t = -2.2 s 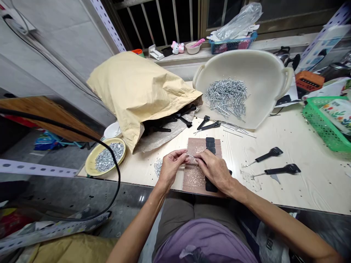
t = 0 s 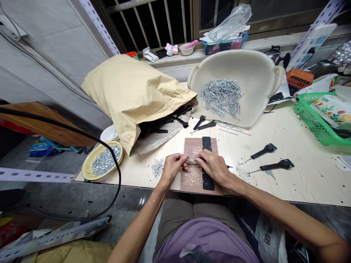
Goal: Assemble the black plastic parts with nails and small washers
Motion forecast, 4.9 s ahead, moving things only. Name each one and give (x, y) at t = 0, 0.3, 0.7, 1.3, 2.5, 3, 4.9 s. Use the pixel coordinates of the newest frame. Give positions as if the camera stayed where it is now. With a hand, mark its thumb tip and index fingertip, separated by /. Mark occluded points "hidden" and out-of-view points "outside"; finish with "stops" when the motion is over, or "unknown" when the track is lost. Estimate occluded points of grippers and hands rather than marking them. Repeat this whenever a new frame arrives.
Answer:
black plastic part with nail: (215, 163) (220, 162) (220, 163) (223, 162) (225, 162) (223, 164) (238, 153)
left hand: (189, 156)/(189, 160) (190, 154)/(189, 160) (192, 155)/(192, 160) (194, 152)/(194, 159) (197, 154)/(195, 157) (199, 153)/(197, 157) unknown
right hand: (196, 159)/(198, 161) (198, 158)/(199, 161) (199, 158)/(200, 159) (201, 157)/(203, 158) (202, 158)/(203, 157) (203, 157)/(204, 161) (217, 148)/(215, 148)

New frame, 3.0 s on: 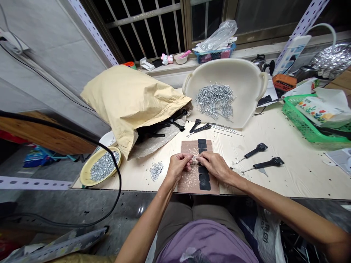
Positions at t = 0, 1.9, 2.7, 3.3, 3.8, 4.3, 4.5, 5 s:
black plastic part with nail: (217, 164) (229, 153) (225, 158) (225, 144) (250, 162) (260, 173) stops
right hand: (198, 158)/(200, 162) (212, 149)/(210, 149) (209, 156)/(209, 160) (208, 142)/(210, 144) (229, 165)/(229, 165) (196, 133)/(197, 131) (194, 134)/(193, 133) (200, 131)/(196, 129)

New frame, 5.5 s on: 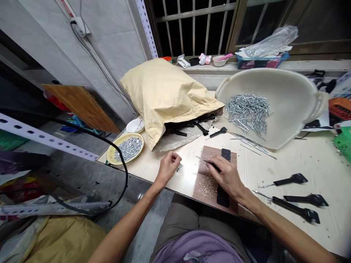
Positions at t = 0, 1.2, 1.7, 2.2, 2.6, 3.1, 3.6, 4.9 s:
black plastic part with nail: (216, 167) (219, 166) (229, 169) (233, 172) (233, 172) (243, 177) (257, 175) (260, 162)
left hand: (180, 157)/(180, 159) (197, 154)/(197, 152) (201, 155)/(201, 152) (204, 155)/(203, 153) (209, 157)/(209, 156) (215, 159)/(214, 158) (210, 155)/(213, 156) (212, 164)/(214, 160)
right hand: (210, 165)/(204, 160) (206, 161)/(202, 158) (210, 159)/(210, 160) (212, 160)/(210, 161) (217, 162)/(215, 164) (223, 164)/(221, 167) (234, 163)/(232, 164) (237, 162)/(235, 165)

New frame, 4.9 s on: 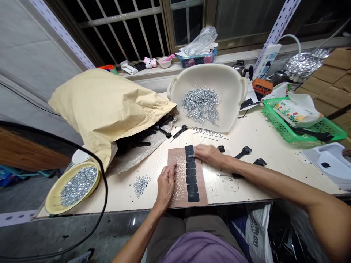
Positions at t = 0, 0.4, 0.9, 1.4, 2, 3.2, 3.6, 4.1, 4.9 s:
black plastic part with nail: (215, 150) (214, 160) (240, 154) stops
black plastic part with nail: (180, 131) (180, 131) (180, 131) (178, 133) (178, 158) (188, 172) (194, 172) (198, 173) (216, 154)
left hand: (174, 169)/(177, 164) (173, 169)/(177, 164) (172, 171)/(176, 166) (129, 186)/(133, 180) (136, 178)/(138, 178) (161, 171)/(164, 168) (166, 171)/(168, 168) (168, 170)/(170, 169) (179, 173)/(178, 161)
right hand: (196, 159)/(197, 161) (197, 167)/(198, 169) (195, 147)/(196, 147) (176, 140)/(174, 141) (165, 165)/(164, 163) (172, 172)/(173, 172) (176, 172)/(178, 172) (176, 172)/(177, 171) (197, 155)/(198, 156)

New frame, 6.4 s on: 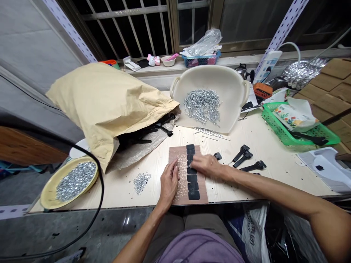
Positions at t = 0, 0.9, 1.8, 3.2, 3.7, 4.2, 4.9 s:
black plastic part with nail: (212, 159) (248, 161) hidden hidden hidden hidden hidden
black plastic part with nail: (243, 159) (252, 156) hidden hidden hidden hidden hidden
black plastic part with nail: (254, 167) (259, 160) hidden hidden hidden hidden hidden
bunch of black plastic parts: hidden hidden hidden hidden (131, 140) (132, 141) (152, 141)
left hand: (179, 167)/(179, 159) (181, 167)/(180, 159) (176, 169)/(177, 160) (147, 144)/(148, 135) (133, 139)/(136, 139) (134, 137)/(139, 138) (148, 140)/(149, 130)
right hand: (196, 162)/(195, 166) (234, 165)/(233, 167) (278, 187)/(273, 170) (150, 133)/(150, 136) (130, 128)/(129, 122) (147, 134)/(144, 131) (157, 137)/(161, 136)

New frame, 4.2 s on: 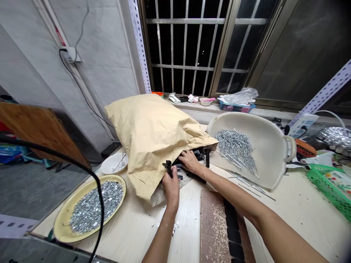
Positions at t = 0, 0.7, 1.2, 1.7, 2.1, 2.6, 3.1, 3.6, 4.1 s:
bunch of black plastic parts: (170, 169) (194, 177) (187, 177) (193, 173) (193, 177) (211, 181) (224, 189) (236, 200) (227, 195)
long thin metal nail: hidden hidden hidden hidden hidden hidden (255, 184) (279, 189) hidden
left hand: (175, 166)/(175, 168) (191, 174)/(194, 164) (187, 167)/(189, 169) (196, 173)/(193, 169) (198, 175)/(193, 171) (216, 181)/(215, 178) (242, 202)/(237, 195) (251, 212)/(247, 203) (246, 208)/(240, 198)
right hand: (181, 164)/(178, 159) (201, 174)/(202, 172) (203, 181)/(202, 174) (198, 177)/(196, 176) (204, 174)/(199, 170) (225, 192)/(218, 183) (258, 189)/(251, 190) (283, 193)/(280, 175) (279, 189)/(275, 189)

